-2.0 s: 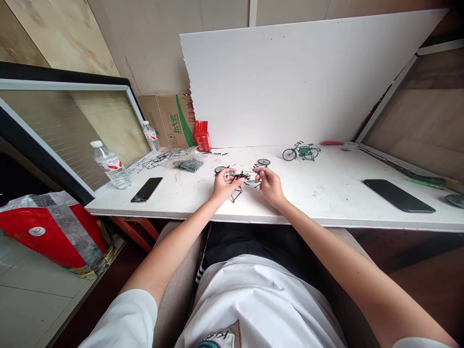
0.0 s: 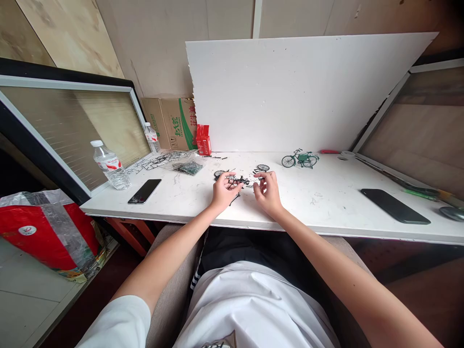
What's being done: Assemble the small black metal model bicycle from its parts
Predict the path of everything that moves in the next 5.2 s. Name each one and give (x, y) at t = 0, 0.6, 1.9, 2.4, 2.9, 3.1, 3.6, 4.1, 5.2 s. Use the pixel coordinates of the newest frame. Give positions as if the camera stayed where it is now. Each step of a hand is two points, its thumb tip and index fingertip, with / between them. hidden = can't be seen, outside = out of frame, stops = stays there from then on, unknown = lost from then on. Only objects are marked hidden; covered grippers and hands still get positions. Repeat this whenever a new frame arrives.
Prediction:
small silver screwdriver: (252, 187) (252, 184) (254, 188) (252, 193) (253, 194) (254, 193) (256, 198) stops
right hand: (255, 182)/(255, 177) (257, 178)/(252, 184) (248, 186)/(246, 184) (243, 190)/(244, 191) (245, 189)/(245, 191) (246, 188)/(246, 189) (246, 187)/(244, 187) stops

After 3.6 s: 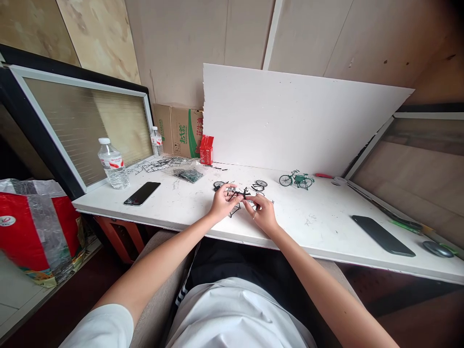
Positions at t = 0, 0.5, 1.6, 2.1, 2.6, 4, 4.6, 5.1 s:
small silver screwdriver: (254, 213) (253, 216) (253, 216) (256, 215) (255, 217) (251, 201) stops
left hand: (242, 196)/(236, 187) (242, 196)/(236, 187) (243, 195)/(238, 189) (244, 195)/(238, 189) (244, 196)/(238, 189) (238, 190)/(232, 183) (241, 196)/(241, 188) (247, 200)/(248, 192)
right hand: (245, 201)/(243, 201) (245, 202)/(241, 199) (247, 201)/(243, 199) (247, 201)/(243, 198) (247, 202)/(243, 199) (257, 200)/(254, 186) (274, 181)/(268, 172) (266, 186)/(262, 188)

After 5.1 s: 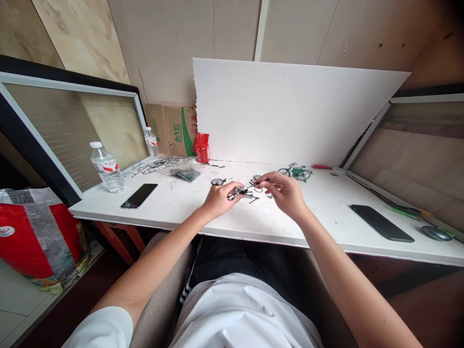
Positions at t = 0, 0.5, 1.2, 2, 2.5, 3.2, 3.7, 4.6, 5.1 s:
thin black model chain loop: (258, 189) (258, 189) (257, 189) (254, 189) (253, 190) (252, 191) (250, 193) (248, 195) (249, 196)
right hand: (262, 181)/(259, 183) (258, 183)/(256, 184) (257, 184)/(255, 185) (256, 185)/(255, 186) (254, 186)/(258, 190) (256, 185)/(262, 199) (254, 189)/(265, 203) (252, 190)/(263, 201) (254, 190)/(259, 198)

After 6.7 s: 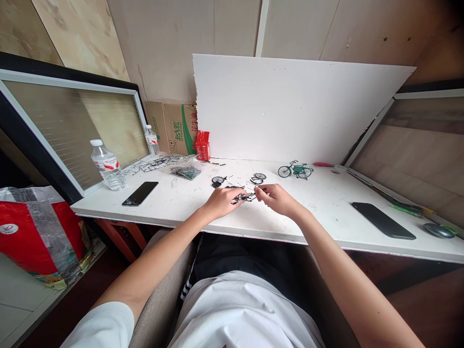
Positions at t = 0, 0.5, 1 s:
right hand: (255, 188)/(262, 202) (252, 190)/(255, 193) (252, 189)/(253, 191)

